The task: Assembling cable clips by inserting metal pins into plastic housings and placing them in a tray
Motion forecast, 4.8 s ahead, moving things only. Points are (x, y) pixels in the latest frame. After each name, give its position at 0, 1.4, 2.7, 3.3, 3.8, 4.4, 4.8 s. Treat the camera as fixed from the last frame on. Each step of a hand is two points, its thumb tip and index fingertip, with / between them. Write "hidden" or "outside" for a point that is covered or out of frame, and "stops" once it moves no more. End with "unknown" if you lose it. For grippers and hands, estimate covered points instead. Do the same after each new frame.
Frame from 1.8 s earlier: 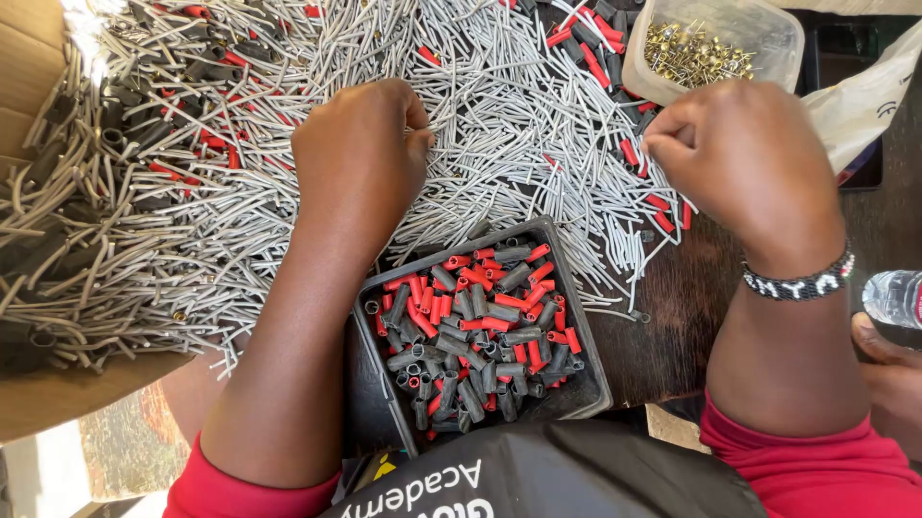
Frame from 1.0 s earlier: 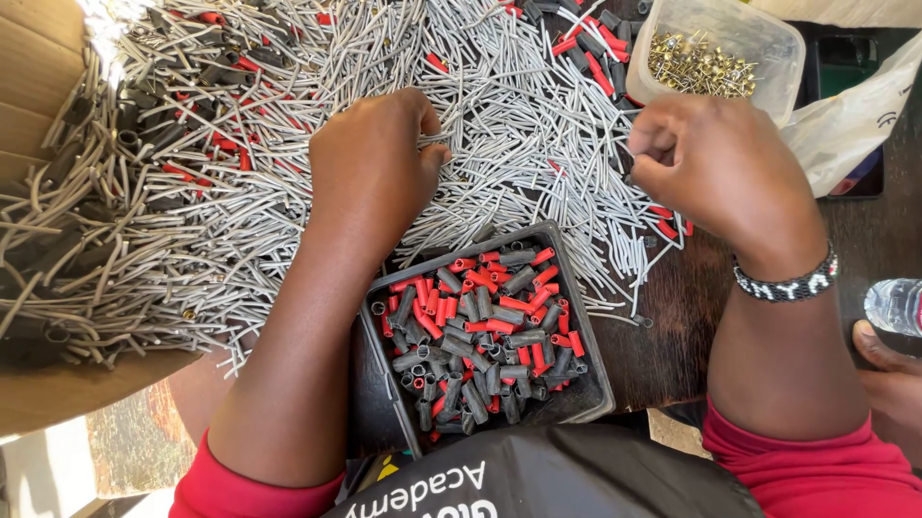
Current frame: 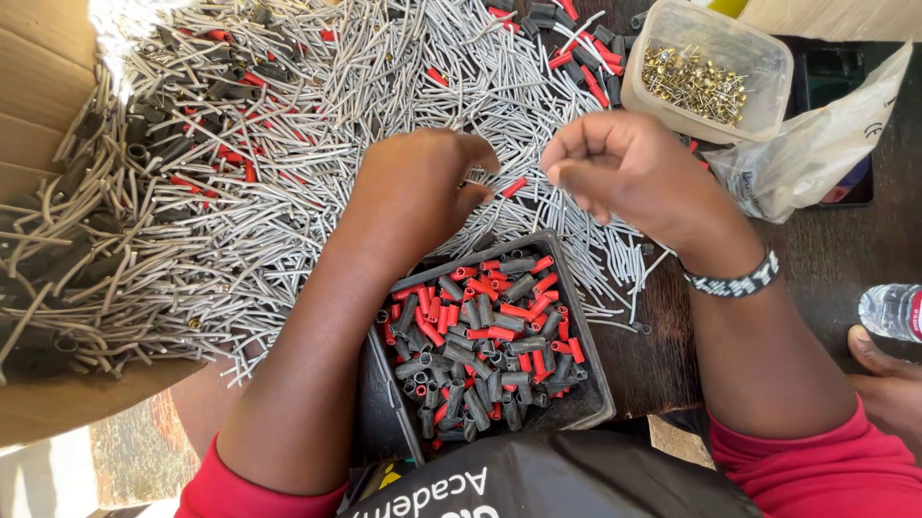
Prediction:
red plastic sleeve: (513, 187) (513, 187) (518, 201) (519, 180) (508, 283) hidden hidden
bunch of black plastic sleeves: hidden (614, 144) (552, 178) (562, 175) (538, 250) hidden hidden
left hand: (489, 195)/(491, 169) (220, 117)/(217, 115) (469, 174)/(466, 149) (473, 206)/(457, 177) (467, 209)/(454, 183) (467, 218)/(455, 184) (446, 222)/(435, 224)
right hand: (549, 174)/(548, 171) (577, 163)/(577, 154) (521, 188)/(516, 184) (520, 181)/(524, 183) (526, 282)/(505, 274) (489, 319)/(475, 305) (506, 250)/(505, 247)

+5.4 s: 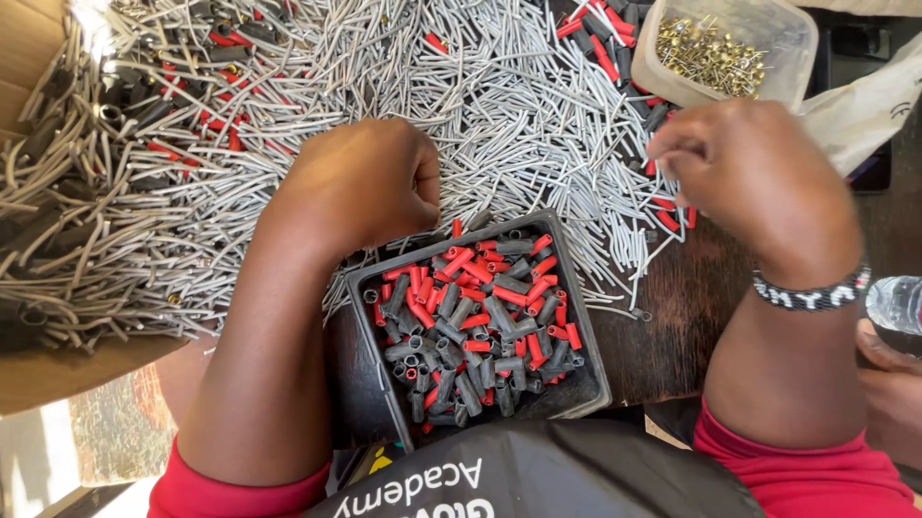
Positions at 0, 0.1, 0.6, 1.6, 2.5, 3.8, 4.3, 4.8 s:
bunch of black and red plastic sleeves: hidden hidden hidden (673, 119) (670, 143) (629, 111) (559, 178) (554, 177)
left hand: (404, 213)/(415, 226) (409, 214)/(418, 221) (406, 216)/(416, 218) (410, 214)/(421, 209) (408, 215)/(422, 210) (405, 216)/(421, 211) (407, 219)/(423, 214) (413, 219)/(424, 206)
right hand: (686, 158)/(655, 159) (650, 167)/(639, 160) (739, 118)/(758, 97) (669, 136)/(673, 119) (680, 157)/(665, 144) (621, 119)/(626, 99) (545, 183)/(547, 178) (544, 184)/(543, 179)

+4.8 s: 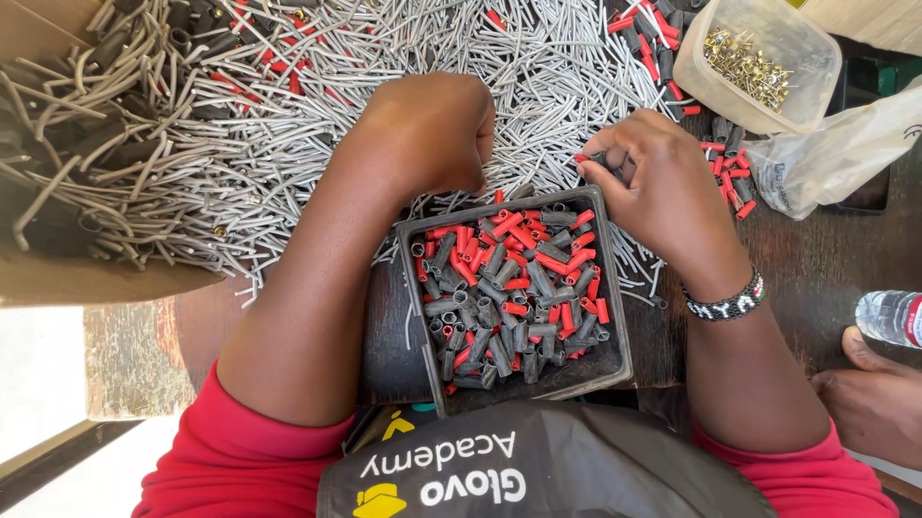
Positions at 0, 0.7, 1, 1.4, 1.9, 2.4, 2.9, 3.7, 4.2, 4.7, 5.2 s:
bunch of black and red plastic sleeves: (598, 160) (476, 253) (494, 253) hidden hidden hidden hidden hidden hidden hidden hidden
bunch of black and red plastic sleeves: hidden hidden hidden hidden hidden hidden (724, 140) (707, 158) (719, 152) (714, 147) (697, 144)
left hand: (460, 184)/(473, 173) (461, 173)/(473, 169) (465, 174)/(468, 154) (468, 183)/(464, 158) (466, 186)/(466, 163) (463, 188)/(470, 175) stops
right hand: (587, 166)/(587, 160) (457, 264)/(454, 245) (477, 257)/(454, 236) (467, 326)/(424, 325) (515, 316)/(488, 325) (763, 151)/(752, 125) (712, 141)/(718, 131) (699, 164)/(699, 144) (712, 156)/(693, 146) (709, 154)/(693, 132) (694, 152)/(693, 143)

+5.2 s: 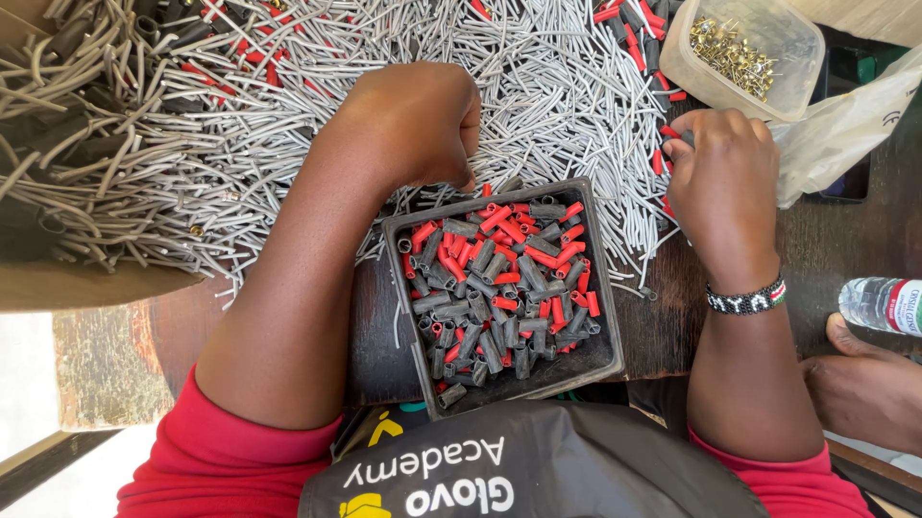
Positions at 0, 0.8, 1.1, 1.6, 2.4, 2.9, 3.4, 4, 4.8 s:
bunch of black and red plastic sleeves: (681, 137) (683, 129) (718, 169) (599, 308) hidden hidden hidden hidden hidden
black plastic sleeve: hidden hidden (658, 143) (658, 143) (658, 143) (659, 150) (578, 294) hidden hidden
right hand: (679, 145)/(678, 135) (691, 140)/(685, 131) (692, 168)/(693, 158) (610, 323)/(579, 298) (681, 154)/(678, 130) (677, 163)/(657, 146) (598, 307)/(599, 285) (701, 176)/(690, 144) (693, 169)/(681, 153)

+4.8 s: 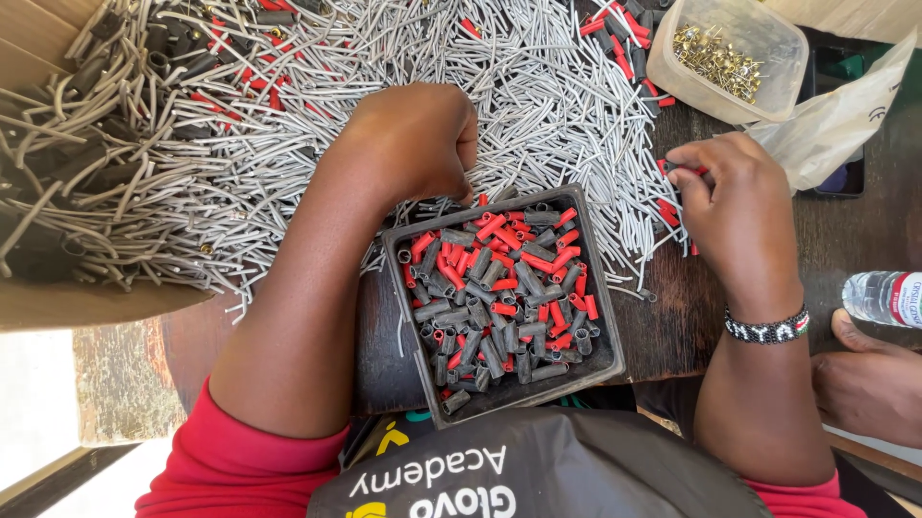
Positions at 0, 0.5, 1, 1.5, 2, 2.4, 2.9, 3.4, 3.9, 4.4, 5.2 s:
small bunch of red plastic sleeves: (680, 168) (679, 169) (629, 247) (594, 281) hidden hidden hidden hidden hidden hidden hidden
handful of red plastic sleeves: hidden hidden hidden hidden hidden hidden (713, 181) (783, 179) (704, 177) (701, 205) (723, 224)
clear tub of brass pins: (728, 56) (728, 56) (728, 56) (728, 56) (728, 56) (728, 56) (728, 56) (728, 56) (735, 85) (726, 67) (726, 67)
right hand: (682, 174)/(670, 159) (676, 173)/(660, 163) (618, 249)/(621, 233) (615, 270)/(580, 257) (752, 176)/(739, 158) (713, 180)/(705, 153) (727, 194)/(713, 171) (793, 193)/(791, 170) (675, 172)/(686, 168) (647, 202)/(649, 179) (672, 217)/(675, 212)

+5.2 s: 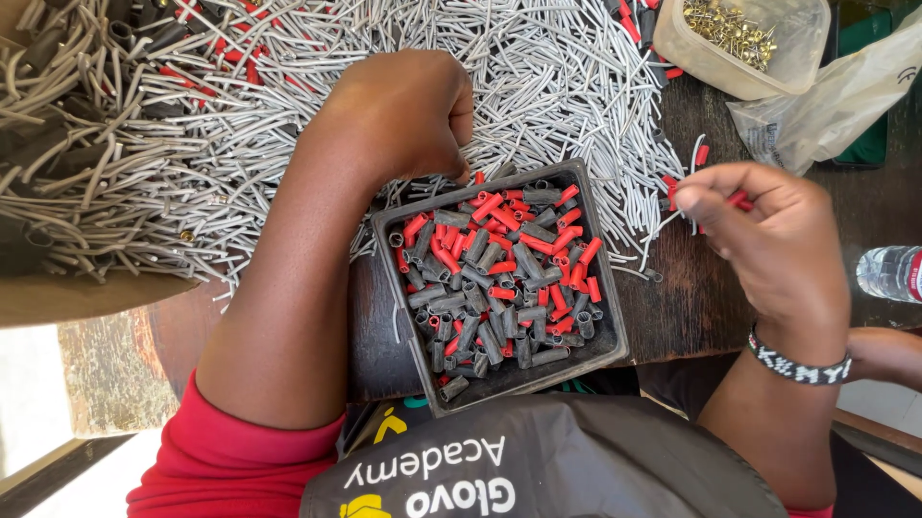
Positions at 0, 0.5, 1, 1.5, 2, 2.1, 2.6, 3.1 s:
handful of red plastic sleeves: (735, 199) (715, 208) (709, 217) (713, 216) (717, 214) (726, 213) (756, 209) hidden
small bunch of brass pins: hidden hidden hidden (462, 96) (429, 69) (423, 64) (392, 38) (396, 41)
left hand: (448, 178)/(451, 154) (449, 180)/(452, 156) (449, 173)/(454, 152) (460, 117)/(466, 113) (400, 19)/outside (406, 35)/outside (400, 67)/(404, 30) (405, 68)/(396, 33)
right hand: (681, 192)/(684, 187) (662, 199)/(664, 186) (664, 205)/(673, 182) (669, 188)/(680, 190) (735, 165)/(718, 188) (732, 180)/(737, 176) (732, 189)/(734, 169) (717, 183)/(727, 174)

